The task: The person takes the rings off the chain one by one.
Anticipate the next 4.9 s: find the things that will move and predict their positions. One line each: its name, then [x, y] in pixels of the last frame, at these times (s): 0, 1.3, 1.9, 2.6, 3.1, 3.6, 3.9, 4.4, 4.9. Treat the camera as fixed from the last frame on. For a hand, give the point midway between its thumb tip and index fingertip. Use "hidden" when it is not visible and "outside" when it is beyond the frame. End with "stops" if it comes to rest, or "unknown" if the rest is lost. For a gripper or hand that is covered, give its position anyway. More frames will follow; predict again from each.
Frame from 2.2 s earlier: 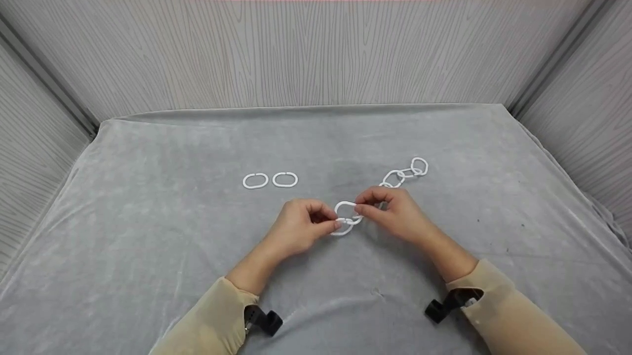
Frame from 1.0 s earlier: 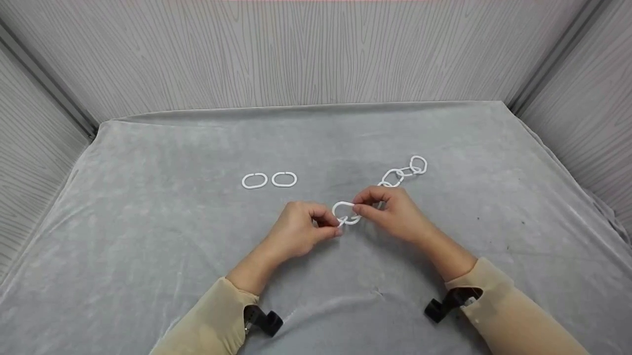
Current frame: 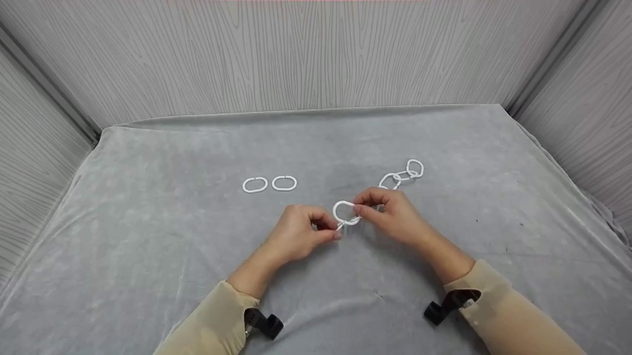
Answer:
white plastic C-ring: [334, 230] [285, 196] [270, 200] stops
left hand: [334, 230] [274, 186] [258, 190] [257, 192] [255, 191] [260, 184] [282, 184] [323, 203] [331, 208]

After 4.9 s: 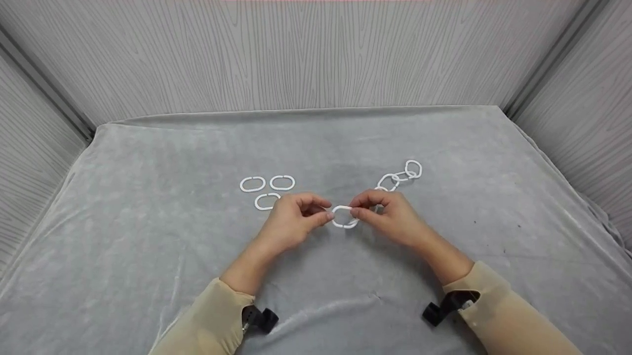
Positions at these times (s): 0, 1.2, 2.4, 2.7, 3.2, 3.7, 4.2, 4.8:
white plastic C-ring: [344, 217] [332, 213] [331, 210] [331, 207] [337, 200] [341, 198] stops
white plastic C-ring: hidden [350, 216] [349, 211] [350, 210] [350, 202] stops
left hand: [329, 209] [320, 206] [317, 204] [318, 201] [323, 197] [327, 197] stops
right hand: [347, 206] [356, 197] [352, 207] [352, 204] [353, 198] stops

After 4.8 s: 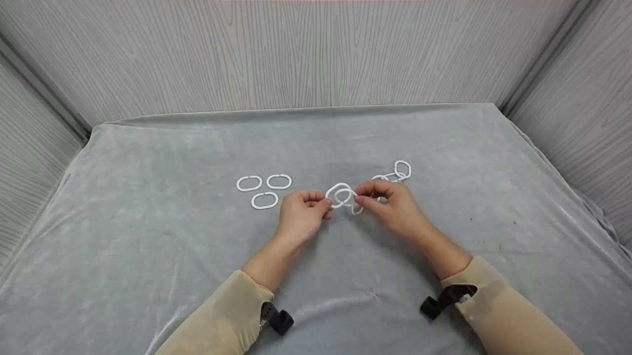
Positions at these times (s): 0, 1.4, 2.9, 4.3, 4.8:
white plastic C-ring: [339, 195] [333, 192] [258, 168] [233, 200] [234, 199]
left hand: [325, 197] [322, 196] [245, 163] [222, 191] [223, 191]

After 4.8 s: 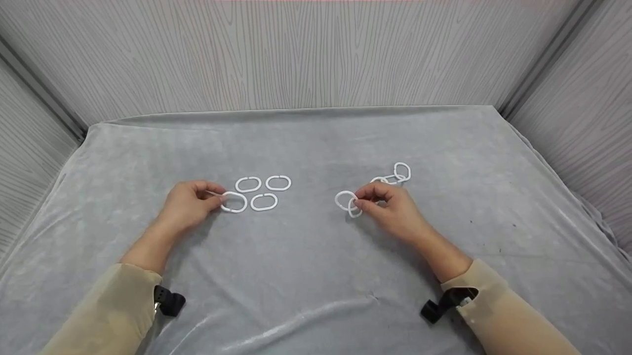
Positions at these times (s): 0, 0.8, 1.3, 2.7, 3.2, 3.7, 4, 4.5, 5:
left hand: [222, 192] [217, 192] [245, 181] [337, 195] [336, 197] [336, 202] [334, 202] [328, 201] [328, 202]

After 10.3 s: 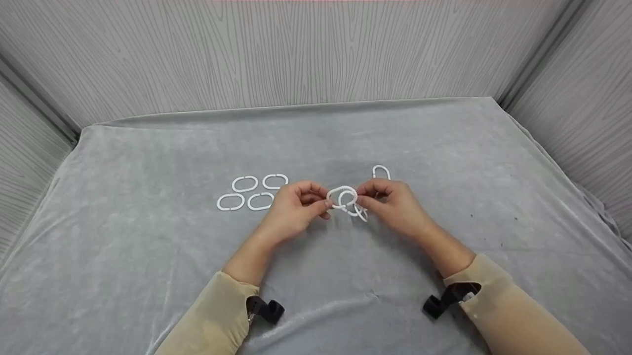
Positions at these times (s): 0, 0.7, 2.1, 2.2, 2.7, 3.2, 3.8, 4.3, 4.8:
white plastic C-ring: [342, 196] [312, 181] [302, 196] stops
left hand: [327, 197] [298, 179] [290, 188] [290, 188] [289, 187] [292, 182] [325, 194] [333, 201] [334, 204]

